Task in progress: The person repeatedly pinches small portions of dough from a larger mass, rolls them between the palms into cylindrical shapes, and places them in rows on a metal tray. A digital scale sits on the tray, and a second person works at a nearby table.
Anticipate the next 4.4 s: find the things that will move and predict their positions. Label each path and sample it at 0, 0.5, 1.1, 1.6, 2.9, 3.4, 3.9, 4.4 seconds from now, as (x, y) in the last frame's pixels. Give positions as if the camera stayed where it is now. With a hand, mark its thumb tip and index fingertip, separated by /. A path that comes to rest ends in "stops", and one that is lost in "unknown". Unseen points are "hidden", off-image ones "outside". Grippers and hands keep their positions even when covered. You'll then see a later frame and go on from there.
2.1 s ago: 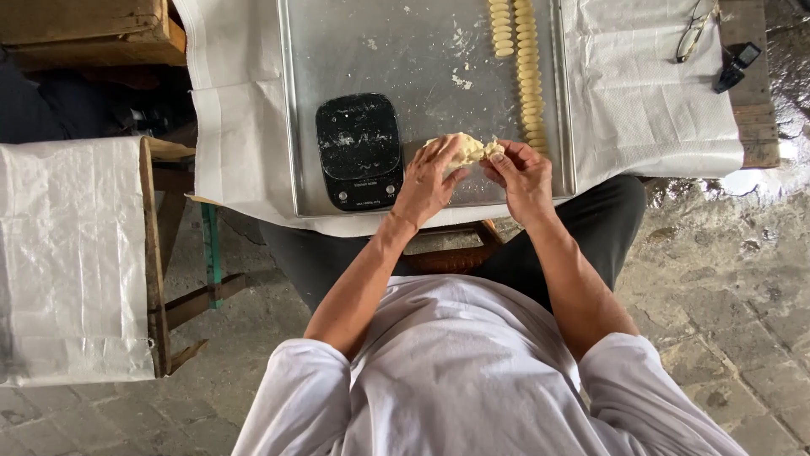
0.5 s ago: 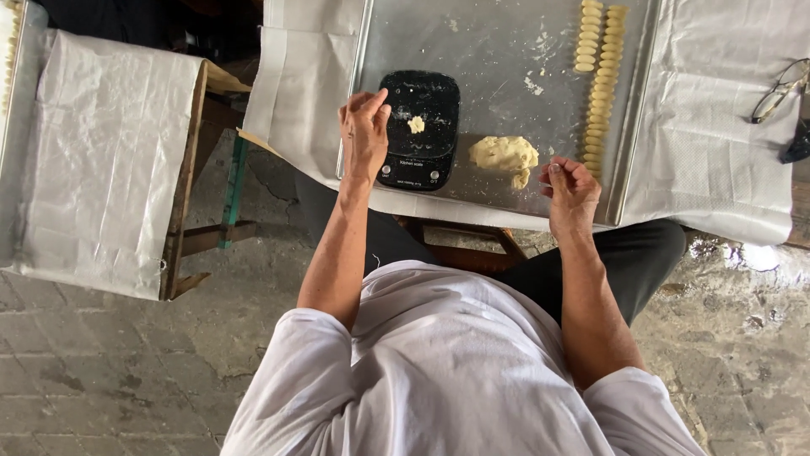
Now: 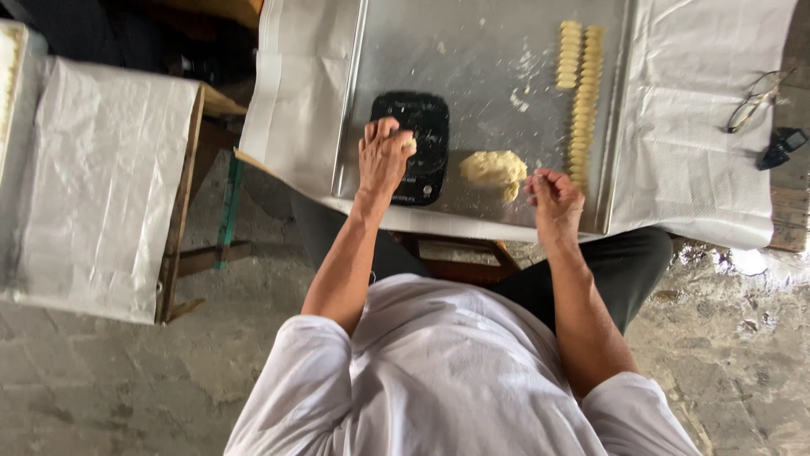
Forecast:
small piece of dough: (410, 146) (437, 170) (476, 207) hidden (466, 210) (478, 202) (481, 202) (476, 191)
left hand: (413, 148)/(410, 139) (466, 201)/(471, 194) (469, 205)/(482, 197) (469, 208)/(469, 205) (466, 200)/(453, 200) (469, 205)/(468, 201) (483, 198)/(474, 181) (475, 192)/(477, 201)
right hand: (537, 175)/(535, 174) (473, 188)/(466, 182) (469, 209)/(475, 174) (476, 201)/(469, 184) (462, 217)/(461, 199) (483, 200)/(472, 193) (481, 201)/(474, 195) (489, 194)/(482, 190)

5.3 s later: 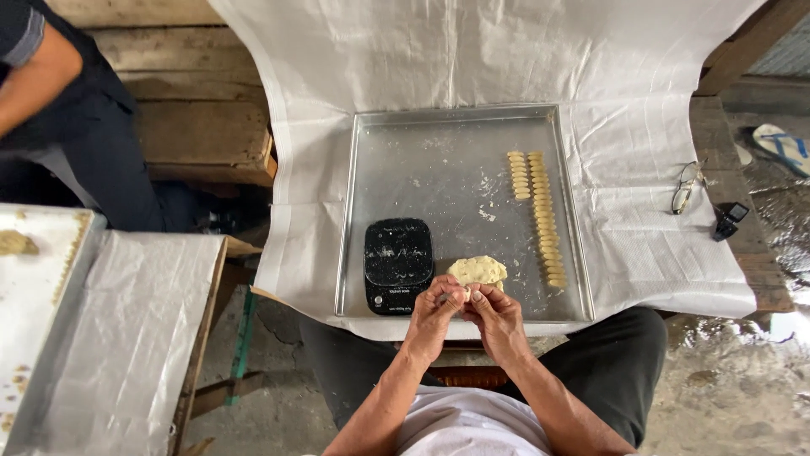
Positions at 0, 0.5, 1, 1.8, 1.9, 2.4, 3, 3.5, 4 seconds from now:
left hand: (463, 291)/(466, 301) (467, 305)/(467, 291) (472, 293)/(474, 304) (463, 297)/(466, 317) (464, 304)/(467, 315) (472, 309)/(480, 305) (463, 307)/(468, 301) (460, 297)/(468, 314) (456, 306)/(462, 315)
right hand: (473, 292)/(468, 289) (465, 293)/(460, 293) (468, 302)/(469, 292) (471, 307)/(466, 296) (473, 307)/(469, 302) (477, 298)/(473, 291) (469, 298)/(464, 301) (460, 315)/(455, 293) (464, 318)/(458, 300)

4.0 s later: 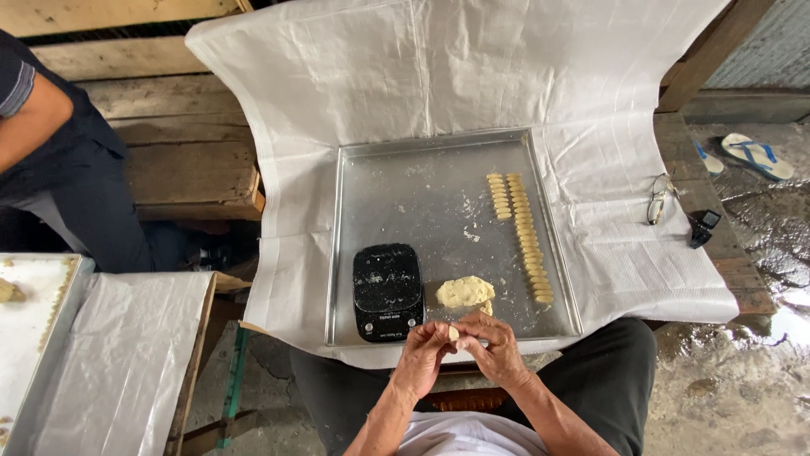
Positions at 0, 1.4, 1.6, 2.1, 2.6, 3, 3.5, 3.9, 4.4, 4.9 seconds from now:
small piece of dough: (453, 333) hidden (457, 316) (449, 323) (458, 315) (455, 313) (456, 317) (457, 320) (458, 325) (442, 334)
left hand: (448, 330)/(455, 339) (462, 316)/(465, 312) (454, 320)/(461, 312) (441, 315)/(450, 326) (455, 316)/(467, 318) (452, 309)/(459, 326) (462, 313)/(467, 315) (452, 304)/(457, 330) (450, 309)/(463, 338) (437, 326)/(443, 344)
right hand: (457, 342)/(450, 325) (456, 318)/(448, 315) (460, 319)/(450, 316) (448, 330)/(446, 316) (462, 321)/(461, 311) (457, 317)/(458, 313) (475, 310)/(465, 324) (453, 325)/(453, 304) (451, 333)/(453, 317) (447, 341)/(438, 328)

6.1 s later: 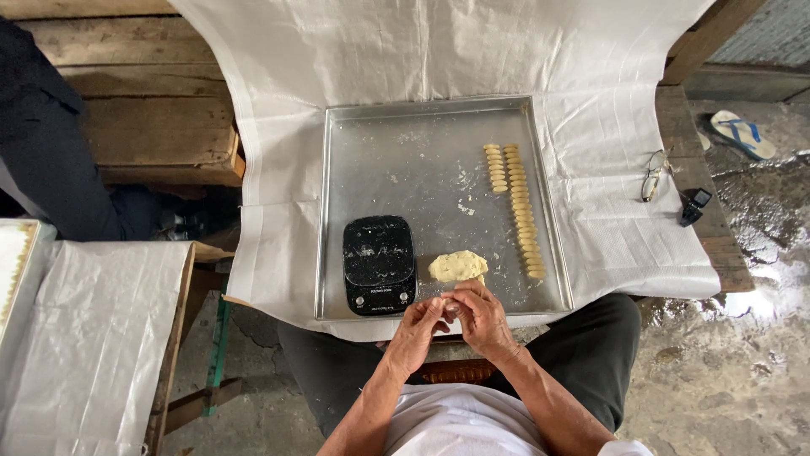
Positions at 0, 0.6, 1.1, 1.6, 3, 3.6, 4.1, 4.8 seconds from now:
left hand: (442, 296)/(458, 314) (447, 297)/(452, 320) (447, 292)/(456, 304) (454, 297)/(459, 301) (454, 296)/(453, 299) (405, 265)/(422, 239) (454, 312)/(447, 260) (490, 338)/(499, 283)
right hand: (450, 302)/(445, 295) (447, 308)/(446, 306) (458, 304)/(456, 292) (462, 297)/(457, 302) (455, 285)/(443, 290) (436, 313)/(428, 282) (499, 283)/(494, 228) (535, 324)/(546, 249)

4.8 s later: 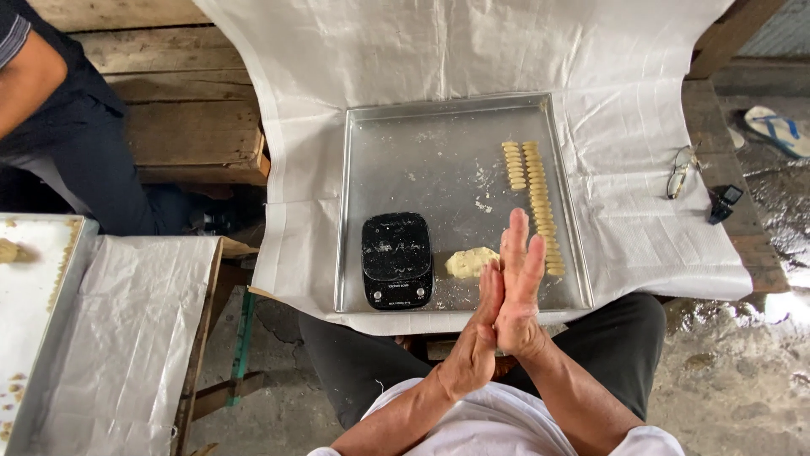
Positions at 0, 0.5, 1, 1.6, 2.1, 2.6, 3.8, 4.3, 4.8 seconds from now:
left hand: (486, 326)/(497, 273) (443, 293)/(450, 236) (484, 317)/(498, 261) (455, 255)/(446, 219) (398, 269)/(405, 226) (444, 303)/(435, 245) (436, 277)/(447, 228) (430, 288)/(450, 241) (426, 283)/(453, 236)
right hand: (528, 311)/(541, 237) (488, 332)/(475, 252) (528, 290)/(528, 220) (520, 334)/(506, 253) (462, 292)/(458, 234) (439, 329)/(436, 253) (463, 329)/(460, 262) (469, 299)/(471, 236) (456, 298)/(457, 231)

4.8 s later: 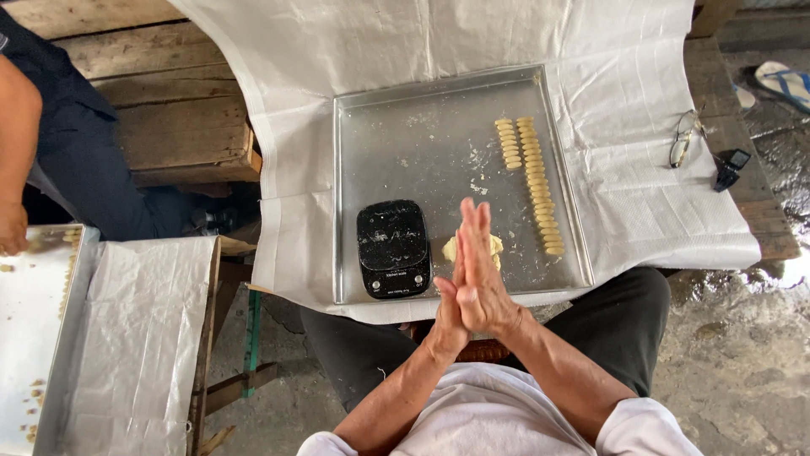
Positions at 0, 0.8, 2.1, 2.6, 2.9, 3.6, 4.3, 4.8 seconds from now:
left hand: (430, 278)/(457, 227) (431, 295)/(444, 234) (460, 324)/(456, 263) (406, 268)/(421, 218) (430, 304)/(427, 261) (413, 281)/(431, 236) (417, 274)/(440, 223) (416, 275)/(432, 220)
right hand: (461, 294)/(460, 224) (446, 331)/(434, 246) (473, 303)/(467, 230) (454, 332)/(438, 257) (433, 361)/(422, 270) (433, 340)/(415, 270) (460, 336)/(441, 262) (463, 315)/(451, 255)

